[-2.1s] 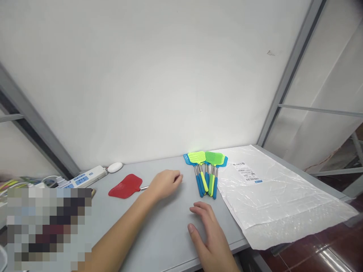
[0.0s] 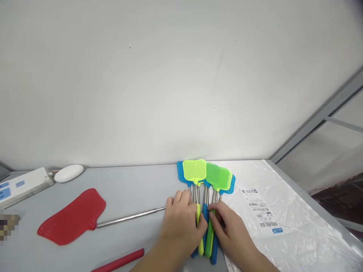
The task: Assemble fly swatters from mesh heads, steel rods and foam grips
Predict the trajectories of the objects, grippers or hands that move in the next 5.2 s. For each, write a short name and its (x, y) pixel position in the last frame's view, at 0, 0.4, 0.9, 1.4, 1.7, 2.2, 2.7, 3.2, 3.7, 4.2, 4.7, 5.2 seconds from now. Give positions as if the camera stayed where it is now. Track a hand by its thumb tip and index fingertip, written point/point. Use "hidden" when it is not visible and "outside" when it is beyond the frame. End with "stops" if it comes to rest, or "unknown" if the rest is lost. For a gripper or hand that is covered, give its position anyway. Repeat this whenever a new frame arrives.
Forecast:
telescopic steel rod: (132, 217) (132, 217) (132, 217) (124, 220) (143, 222) (137, 267) (131, 270) (137, 268) outside outside outside outside
red foam grip: (119, 262) (119, 262) (119, 262) (120, 251) (89, 254) (73, 262) (101, 260) (100, 266) outside outside outside outside
left hand: (199, 214)/(195, 222) (201, 213)/(195, 223) outside/(130, 270) (117, 261)/(121, 260) (84, 269)/(96, 251) outside/(77, 261) outside/(102, 254) outside/(96, 259) outside outside (108, 250)/outside (102, 235)/(108, 255)
right hand: (213, 213)/(208, 212) (214, 208)/(211, 207) (177, 214)/(177, 214) (149, 211)/(145, 209) (165, 225)/(163, 223) (166, 266)/(156, 256) outside/(151, 262) outside/(159, 255) outside outside outside outside

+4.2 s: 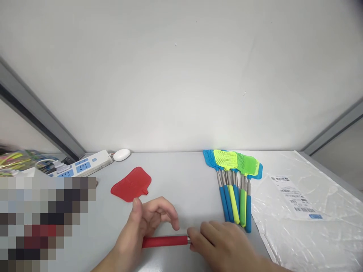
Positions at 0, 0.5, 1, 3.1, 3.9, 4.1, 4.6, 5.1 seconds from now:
red mesh swatter head: (132, 184) (132, 184) (132, 184) (132, 184) (138, 188) (150, 187) (158, 185) (162, 189)
telescopic steel rod: (189, 240) (190, 241) (186, 233) outside (87, 240) (91, 236) (105, 240) (101, 245)
red foam grip: (165, 241) (171, 239) (158, 228) outside hidden hidden hidden hidden
left hand: (137, 202)/(176, 224) (168, 200)/(182, 221) (160, 191)/(163, 208) outside (82, 251)/(110, 247) (86, 243)/(103, 257) (103, 245)/(111, 261) (95, 252)/(108, 264)
right hand: (193, 242)/(194, 239) (191, 243)/(195, 242) (195, 242)/(204, 248) outside/(126, 266) (135, 202)/(138, 171) (147, 198)/(149, 166) (148, 182)/(156, 162) (153, 184)/(157, 168)

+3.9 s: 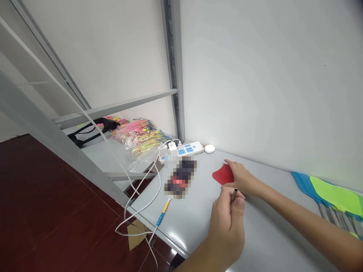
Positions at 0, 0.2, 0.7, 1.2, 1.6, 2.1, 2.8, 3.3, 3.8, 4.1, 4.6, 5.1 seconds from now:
red mesh swatter head: (223, 175) (233, 179) (246, 180) (262, 186) (318, 203) outside (335, 202) (337, 203) (335, 204) (337, 206) (344, 209) (351, 211)
telescopic steel rod: (235, 193) (239, 192) (240, 200) (237, 201) (258, 193) (280, 185) (292, 209) (290, 211) (291, 210) (289, 210) (292, 210) (303, 209)
red foam grip: hidden hidden hidden hidden hidden (262, 211) (264, 218) (260, 215) (259, 213) (257, 213) (258, 213) (248, 207)
left hand: (238, 198)/(242, 206) (241, 194)/(241, 209) (243, 202)/(240, 215) (239, 203)/(238, 216) (265, 195)/(257, 209) (289, 178)/(289, 192) (303, 207)/(311, 227) (301, 207)/(311, 226) (301, 209)/(314, 225) (299, 210)/(312, 225) (305, 214)/(307, 230) (307, 213)/(297, 225)
right hand: (224, 184)/(225, 161) (233, 186)/(233, 161) (242, 173)/(245, 160) (258, 178)/(257, 166) (324, 180)/(312, 173) outside outside/(340, 192) outside/(341, 196) (362, 204)/(341, 198) outside/(342, 199) (357, 209)/(342, 208) outside/(356, 215)

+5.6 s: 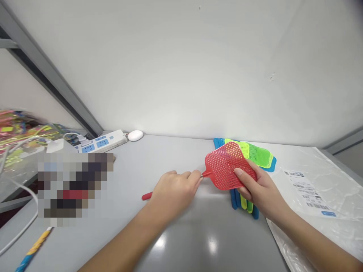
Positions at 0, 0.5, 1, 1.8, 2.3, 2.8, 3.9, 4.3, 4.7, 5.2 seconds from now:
red mesh swatter head: (227, 166) (245, 153) (251, 151) (256, 152) (250, 159) (256, 166) (270, 156) (285, 150) (291, 144) (303, 144)
telescopic steel rod: (200, 176) (209, 158) (219, 151) (214, 161) (213, 180) (217, 187) (221, 187) (237, 185) (230, 190) (236, 198)
red foam grip: (148, 196) (181, 162) (190, 154) (186, 169) (191, 195) hidden (191, 205) (200, 220) (171, 242) (171, 257)
left hand: (194, 180)/(192, 186) (174, 153)/(174, 167) (176, 154)/(175, 159) (206, 164)/(196, 175) (205, 188)/(192, 202) (215, 196)/(206, 209) (238, 181)/(233, 199) (241, 180)/(227, 198) (216, 202)/(215, 225) (224, 200)/(213, 222)
right hand: (234, 168)/(231, 168) (256, 155)/(263, 170) (261, 151)/(268, 163) (257, 155)/(264, 172) (252, 159)/(259, 175) (232, 179)/(236, 190) (243, 169)/(244, 181) (263, 160)/(256, 167) (248, 169)/(240, 170) (242, 183)/(235, 194)

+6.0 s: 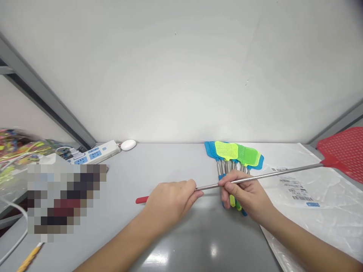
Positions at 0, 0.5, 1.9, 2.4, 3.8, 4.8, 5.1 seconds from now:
red mesh swatter head: (345, 151) (325, 127) hidden hidden (343, 150) (313, 158) (306, 154)
telescopic steel rod: (250, 179) (245, 161) (240, 157) (244, 159) (264, 170) (219, 163) (216, 162)
red foam grip: (143, 199) (133, 188) (151, 169) (140, 166) (184, 183) (130, 166) (131, 167)
left hand: (201, 195)/(188, 202) (190, 182)/(173, 188) (144, 160)/(134, 176) (134, 155)/(133, 167) (189, 184)/(187, 182) (120, 158)/(114, 176) (121, 156)/(123, 172)
right hand: (223, 184)/(220, 188) (256, 154)/(246, 159) (260, 147)/(257, 154) (248, 152)/(247, 160) (228, 172)/(232, 179) (239, 162)/(237, 162) (239, 161)/(238, 161)

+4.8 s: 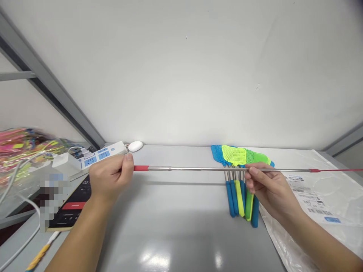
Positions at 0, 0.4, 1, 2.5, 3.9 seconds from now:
red mesh swatter head: (341, 170) (332, 166) (342, 184) (304, 157) (267, 156)
telescopic steel rod: (229, 169) (225, 168) (241, 184) (228, 176) (211, 174)
red foam grip: (138, 168) (138, 169) (179, 183) (179, 185) (172, 186)
left hand: (129, 159)/(122, 177) (129, 158)/(131, 173) (172, 175)/(161, 192) (180, 177)/(167, 190) (185, 185)/(169, 194)
right hand: (250, 169)/(248, 168) (250, 167)/(248, 168) (236, 185)/(238, 184) (250, 165)/(235, 166) (264, 155)/(257, 153)

